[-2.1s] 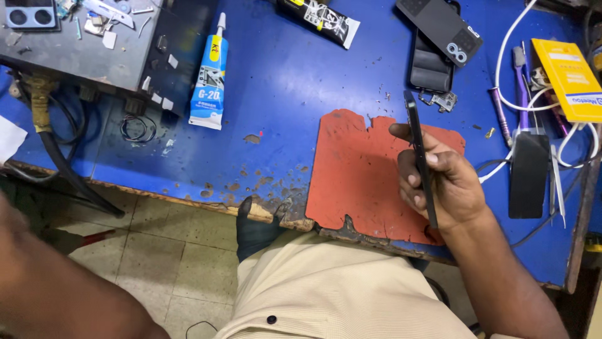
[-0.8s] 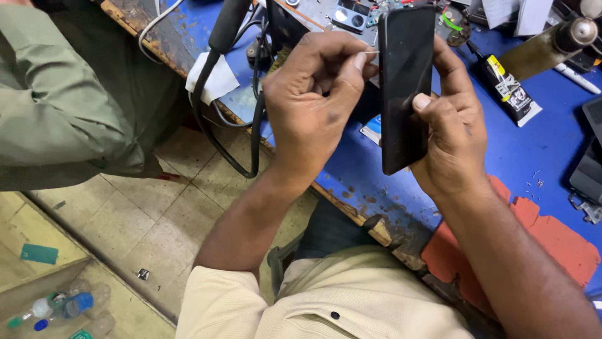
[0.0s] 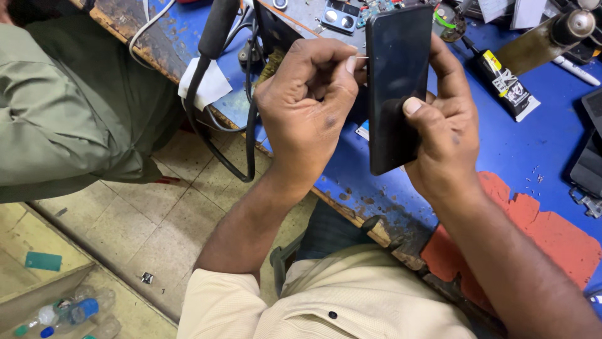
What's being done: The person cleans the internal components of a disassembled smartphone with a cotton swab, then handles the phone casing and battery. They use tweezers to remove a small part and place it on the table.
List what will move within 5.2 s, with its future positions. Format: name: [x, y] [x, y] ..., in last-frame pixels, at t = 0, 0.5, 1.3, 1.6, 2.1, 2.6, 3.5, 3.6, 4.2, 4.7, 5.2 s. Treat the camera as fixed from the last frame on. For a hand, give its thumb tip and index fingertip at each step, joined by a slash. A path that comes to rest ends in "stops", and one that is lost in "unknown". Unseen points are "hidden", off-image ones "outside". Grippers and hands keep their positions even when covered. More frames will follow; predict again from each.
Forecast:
black smartphone: [399, 89] [396, 85] [501, 213] [540, 228] [568, 229] [560, 229] [560, 230] [557, 230] [525, 235] [502, 226] [499, 225]
SIM tray with red card: hidden hidden hidden hidden hidden [532, 171] [514, 144] [519, 144] [548, 151] stops
left hand: [350, 59]/[350, 59] [346, 59]/[340, 65] [469, 171]/[478, 171] [503, 178]/[505, 181] [542, 186]/[540, 180] [518, 169]/[526, 165] [511, 137]/[513, 132] [518, 133]/[520, 129] [545, 253]/[524, 177] [505, 214]/[497, 164] [500, 211]/[490, 164]
right hand: [408, 103]/[425, 41] [401, 102]/[438, 32] [492, 233]/[567, 208] [528, 247]/outside [567, 246]/outside [568, 241]/outside [564, 245]/outside [562, 249]/outside [507, 262]/[596, 231] [523, 293]/[575, 264] [515, 289]/[574, 264]

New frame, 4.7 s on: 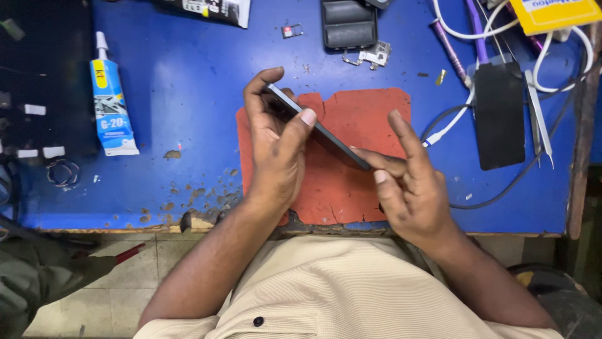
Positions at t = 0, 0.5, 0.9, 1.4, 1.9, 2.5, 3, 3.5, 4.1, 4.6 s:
black smartphone: [319, 127] [314, 129] [313, 129] [313, 130] [313, 128] [316, 123] [316, 124] [316, 126] [305, 137] [313, 132]
left hand: [309, 116]/[276, 72] [305, 116]/[272, 77] [306, 117]/[270, 80] [305, 119]/[272, 81] [306, 115]/[271, 79] [309, 110]/[271, 75] [310, 111]/[270, 72] [310, 114]/[271, 79] [293, 124]/[263, 78] [303, 122]/[267, 81]
right hand: [381, 170]/[401, 114] [369, 172]/[393, 119] [367, 174]/[390, 124] [365, 174]/[381, 153] [367, 173]/[384, 153] [373, 166]/[386, 147] [373, 168]/[384, 148] [372, 172]/[382, 149] [359, 185]/[370, 166] [362, 181]/[382, 168]

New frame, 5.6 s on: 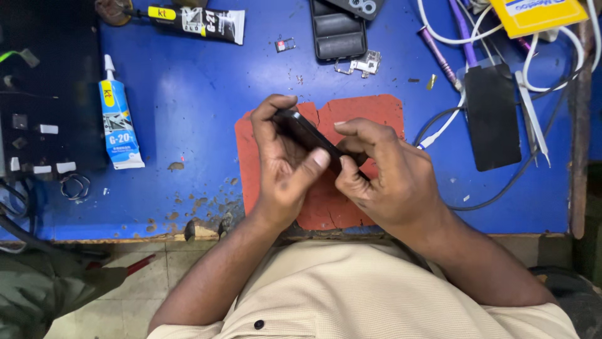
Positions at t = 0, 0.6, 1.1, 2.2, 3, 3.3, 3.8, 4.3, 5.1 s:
black smartphone: [316, 143] [324, 147] [330, 146] [344, 134] [345, 127] [333, 125] [307, 140] [310, 144] [315, 147]
left hand: [323, 155]/[287, 105] [350, 157]/[310, 121] [362, 156]/[325, 124] [357, 149]/[397, 115] [358, 141]/[374, 100] [287, 103]/[278, 84] [289, 116]/[270, 120] [314, 136]/[289, 122] [332, 156]/[314, 124]
right hand: [340, 159]/[349, 126] [335, 154]/[339, 136] [344, 142]/[349, 128] [396, 141]/[394, 127] [405, 112]/[406, 100] [410, 145]/[410, 134] [369, 165]/[360, 151] [347, 155]/[328, 135] [325, 143]/[315, 111]

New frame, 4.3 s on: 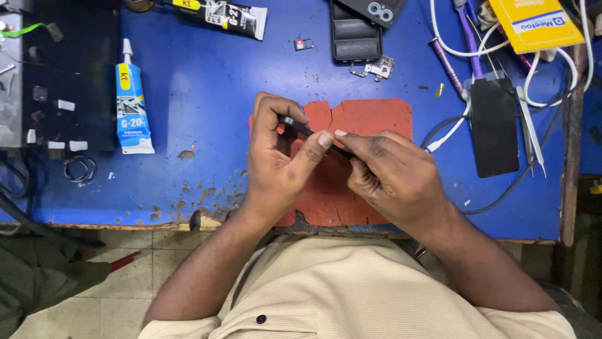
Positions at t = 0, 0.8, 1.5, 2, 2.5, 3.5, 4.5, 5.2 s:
black smartphone: [323, 141] [329, 144] [339, 142] [347, 147] [362, 158] [304, 140] [298, 145] [292, 138]
black phone inner frame casing: hidden hidden hidden hidden hidden [294, 146] [362, 23] [358, 38]
left hand: [327, 134]/[303, 119] [343, 154]/[330, 120] [363, 148]/[342, 98] [357, 150]/[348, 108] [361, 162]/[357, 138] [227, 120]/[268, 75] [219, 120]/[270, 77] [291, 134]/[268, 68]
right hand: [357, 155]/[342, 133] [339, 140]/[334, 107] [355, 138]/[355, 99] [362, 149]/[359, 136] [359, 176]/[360, 145] [337, 201]/[324, 161] [377, 79]/[384, 24] [371, 154]/[361, 124]

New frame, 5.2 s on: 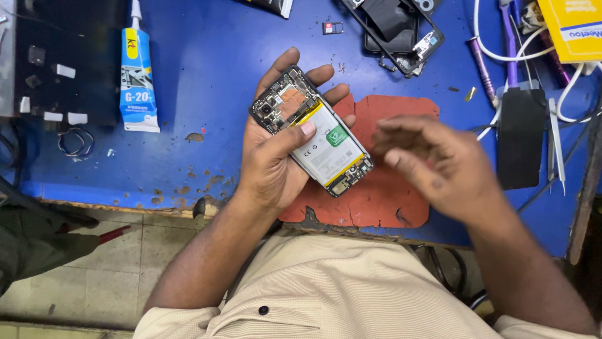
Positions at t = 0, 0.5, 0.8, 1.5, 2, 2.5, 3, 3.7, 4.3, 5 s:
black smartphone: [311, 131] [326, 137] [341, 154] [354, 162] [342, 163] [315, 138] [309, 141] [311, 146] [304, 141] [299, 129]
left hand: [312, 128]/[293, 51] [346, 150]/[347, 92] [354, 165]/[366, 142] [357, 182]/[369, 145] [351, 174]/[365, 150] [332, 143]/[340, 117] [322, 145]/[331, 116] [322, 144]/[330, 113] [323, 152]/[311, 97] [323, 157]/[323, 100]
right hand: [390, 155]/[383, 123] [374, 185]/[383, 151] [391, 159]/[395, 152] [386, 150]/[387, 146] [399, 153]/[402, 147] [364, 185]/[372, 179] [354, 198]/[366, 184] [351, 203]/[365, 196] [362, 179]/[374, 163] [543, 161]/[564, 152]

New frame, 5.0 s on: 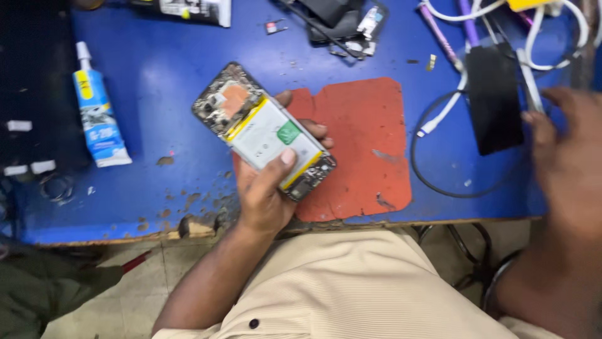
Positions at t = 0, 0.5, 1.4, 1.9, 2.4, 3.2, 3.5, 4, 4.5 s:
black smartphone: [263, 132] [266, 133] [267, 133] [269, 138] [277, 152] [275, 169] stops
silver tweezers: [530, 87] [542, 107] [591, 81] [434, 122] [424, 107] [471, 131] [451, 172] [444, 177] [435, 180]
left hand: [289, 155]/[285, 97] [294, 162]/[284, 95] [306, 172]/[281, 95] [320, 179]/[289, 102] [331, 202]/[311, 125] [317, 238]/[298, 142] [316, 234]/[298, 139] [324, 232]/[300, 143] [318, 233]/[298, 149]
right hand: [531, 113]/[550, 100] [560, 115]/[550, 117] [561, 89]/[563, 81] [385, 165]/[408, 140] [362, 152]/[393, 141] [450, 144]/[427, 145] [388, 171]/[407, 155] [378, 174]/[394, 160] [369, 176]/[380, 165]

